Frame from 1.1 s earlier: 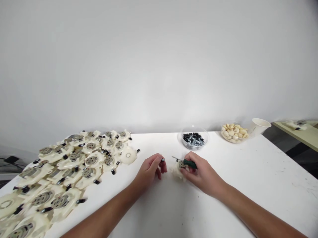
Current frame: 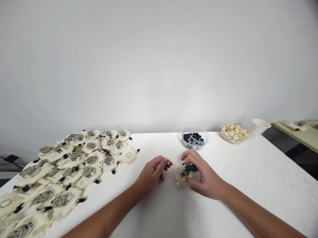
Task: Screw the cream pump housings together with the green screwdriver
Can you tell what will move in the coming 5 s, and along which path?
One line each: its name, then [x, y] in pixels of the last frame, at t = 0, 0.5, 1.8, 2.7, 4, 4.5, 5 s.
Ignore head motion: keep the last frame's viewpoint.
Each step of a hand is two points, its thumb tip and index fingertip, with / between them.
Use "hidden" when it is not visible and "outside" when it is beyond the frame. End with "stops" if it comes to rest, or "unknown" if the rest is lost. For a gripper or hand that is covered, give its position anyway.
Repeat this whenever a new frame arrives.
green screwdriver: [189, 168] [185, 167] [191, 159] [190, 162] [187, 158] stops
cream pump housing with motor: [181, 174] [178, 169] [181, 167] [180, 170] [171, 168] stops
left hand: [167, 160]/[171, 166] [170, 162]/[170, 166] [172, 167]/[173, 165] [173, 170]/[173, 165] [164, 162]/[169, 160] [167, 163]/[170, 157] [168, 162]/[167, 163]
right hand: [188, 179]/[189, 172] [180, 174]/[186, 170] [181, 163]/[189, 166] [181, 163]/[190, 170] [188, 162]/[184, 157] stops

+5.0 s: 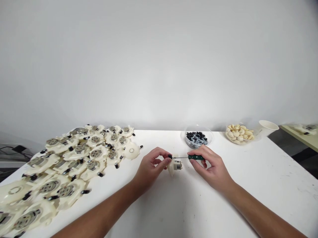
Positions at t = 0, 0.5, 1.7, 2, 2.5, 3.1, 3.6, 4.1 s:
green screwdriver: [192, 157] [192, 158] [192, 164] [192, 160] [197, 163] [194, 163] [194, 165] [191, 164]
right hand: [192, 160]/[188, 155] [192, 161]/[188, 157] [188, 165]/[191, 170] [191, 164]/[190, 161] [189, 160]/[194, 169] [188, 163]/[192, 167] [189, 169]/[190, 167] [187, 162]/[194, 169]

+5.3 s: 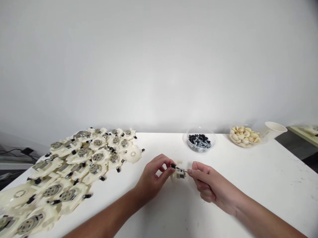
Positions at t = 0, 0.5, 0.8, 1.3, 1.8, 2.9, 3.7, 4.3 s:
green screwdriver: [189, 172] [196, 171] [197, 178] [190, 171] [199, 174] [202, 159] [188, 169] [195, 168]
cream pump housing with motor: [178, 174] [178, 173] [178, 176] [179, 173] [180, 173] [188, 161] [177, 172] [171, 172]
small black fitting with screw: [173, 166] [174, 164] [175, 168] [175, 166] [176, 167] [191, 151] [173, 159] [175, 159]
left hand: [174, 167]/[175, 169] [174, 165]/[175, 167] [175, 169]/[176, 171] [175, 168]/[175, 168] [175, 168]/[176, 168] [180, 178]/[179, 172] [184, 184]/[181, 166] [167, 187]/[179, 160]
right hand: [188, 170]/[199, 177] [192, 173]/[193, 173] [193, 176]/[193, 181] [187, 170]/[194, 176] [193, 174]/[197, 178] [195, 159]/[194, 153] [186, 176]/[180, 166] [189, 169]/[188, 168]

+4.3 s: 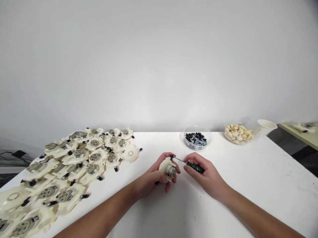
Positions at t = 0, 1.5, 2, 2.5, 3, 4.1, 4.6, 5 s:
left hand: [165, 184]/[176, 157] [168, 155]/[171, 162] [168, 156]/[173, 162] [168, 155]/[173, 161] [167, 155]/[174, 161] [168, 155]/[173, 163] [168, 156]/[171, 165] [173, 169]/[170, 164]
right hand: [185, 166]/[185, 165] [187, 168]/[182, 163] [187, 169]/[183, 165] [186, 168]/[183, 169] [186, 170]/[181, 169] [186, 168]/[184, 171] [184, 168]/[186, 173] [186, 173]/[188, 173]

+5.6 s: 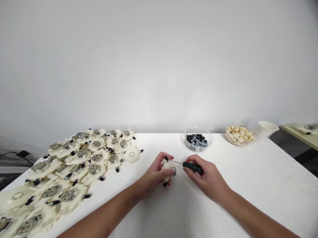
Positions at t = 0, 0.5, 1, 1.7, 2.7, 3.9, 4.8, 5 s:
green screwdriver: [188, 165] [189, 164] [191, 179] [195, 177] [191, 168] [192, 171] [189, 175] [189, 177]
cream pump housing with motor: [168, 171] [165, 171] [171, 179] [177, 174] [166, 170] [167, 167] [167, 172] [167, 175]
small black fitting with screw: [166, 158] [161, 157] [169, 166] [175, 160] [169, 158] [169, 155] [170, 160] [169, 161]
left hand: [174, 171]/[173, 160] [166, 172]/[170, 157] [179, 188]/[180, 161] [182, 187]/[184, 167] [168, 182]/[172, 161] [173, 172]/[173, 156] [175, 182]/[174, 172] [170, 188]/[174, 174]
right hand: [186, 168]/[186, 167] [187, 166]/[192, 169] [181, 190]/[179, 178] [180, 181]/[181, 173] [187, 170]/[185, 165] [186, 170]/[183, 168] [185, 176]/[183, 173] [185, 178]/[184, 177]

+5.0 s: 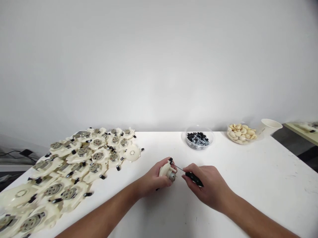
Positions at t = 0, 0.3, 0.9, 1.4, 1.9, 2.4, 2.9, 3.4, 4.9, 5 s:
green screwdriver: [190, 175] [191, 175] [187, 171] [191, 170] [194, 178] [192, 175] [187, 176] [191, 178] [223, 155] hidden
cream pump housing with motor: [168, 173] [168, 174] [168, 174] [169, 173] [170, 181] [171, 177] [172, 183] [172, 182] [198, 89] hidden
small black fitting with screw: [170, 160] [170, 160] [170, 160] [170, 160] [172, 165] [172, 162] [174, 167] [174, 166] [158, 68] [152, 52]
left hand: [171, 187]/[175, 173] [168, 190]/[175, 174] [169, 191]/[174, 174] [170, 188]/[174, 174] [170, 197]/[176, 180] [172, 193]/[176, 176] [172, 202]/[178, 181] [173, 199]/[179, 180] unknown
right hand: [186, 176]/[185, 175] [185, 176]/[185, 178] [185, 168]/[189, 175] [183, 169]/[189, 172] [185, 175]/[193, 184] [184, 174]/[190, 175] [183, 175]/[195, 183] [187, 176]/[193, 184] [210, 106]/[184, 105] unknown

